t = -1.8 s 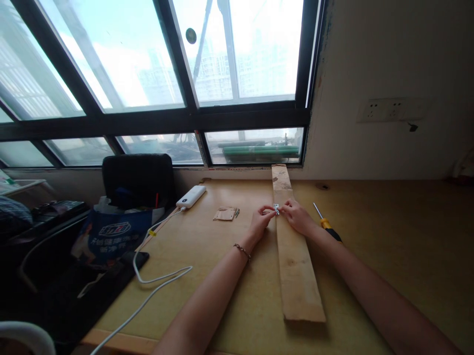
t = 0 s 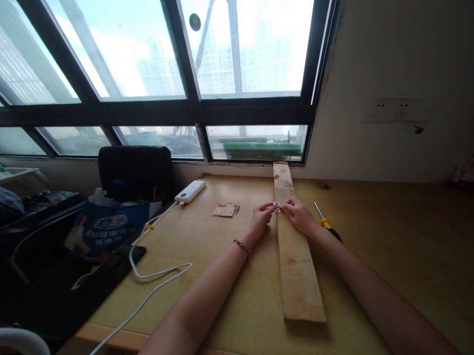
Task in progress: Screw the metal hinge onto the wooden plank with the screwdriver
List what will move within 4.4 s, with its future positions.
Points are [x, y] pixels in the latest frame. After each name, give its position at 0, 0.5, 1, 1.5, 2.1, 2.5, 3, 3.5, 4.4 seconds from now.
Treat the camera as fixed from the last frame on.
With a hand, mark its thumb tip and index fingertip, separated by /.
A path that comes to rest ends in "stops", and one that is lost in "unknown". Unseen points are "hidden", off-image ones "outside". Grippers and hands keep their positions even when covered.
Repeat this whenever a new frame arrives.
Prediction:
small metal hinge: [277, 207] [278, 207] [278, 207] [277, 208] [278, 208] [278, 208] [278, 208] [277, 207] [259, 202]
left hand: [277, 207]/[277, 205] [264, 207]/[262, 211] [259, 211]/[262, 210] [244, 208]/[247, 207] [242, 206]/[244, 207] [244, 205]/[246, 205] [272, 207]/[273, 205] [269, 205]/[268, 203] [258, 202]/[258, 205]
right hand: [286, 210]/[280, 209] [287, 210]/[280, 209] [286, 210]/[280, 209] [285, 210]/[281, 210] [285, 210]/[280, 210] [285, 210]/[281, 210] [287, 210]/[280, 208] [287, 210]/[279, 208] [300, 218]/[286, 210]

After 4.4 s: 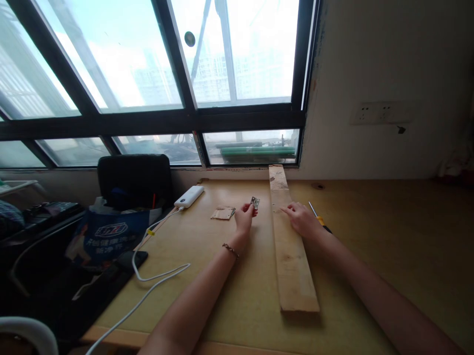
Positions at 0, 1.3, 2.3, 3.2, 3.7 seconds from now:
small metal hinge: [255, 203] [227, 212] [230, 211] [225, 212] [225, 212]
yellow and black screwdriver: [320, 220] [317, 221] [319, 218] [279, 234] [243, 213]
left hand: [254, 203]/[254, 206] [222, 211]/[219, 212] [231, 207]/[231, 208] [283, 233]/[281, 236] [248, 218]/[244, 220]
right hand: [294, 216]/[281, 209] [317, 226]/[313, 218] [317, 222]/[312, 217] [308, 244]/[289, 225] [306, 233]/[297, 219]

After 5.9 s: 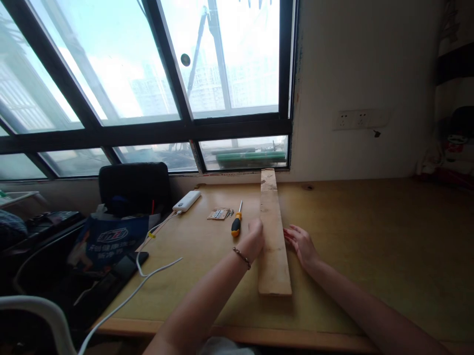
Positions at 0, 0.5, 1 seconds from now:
right hand: [288, 229]/[291, 225] [284, 232]/[280, 223] [284, 230]/[281, 222]

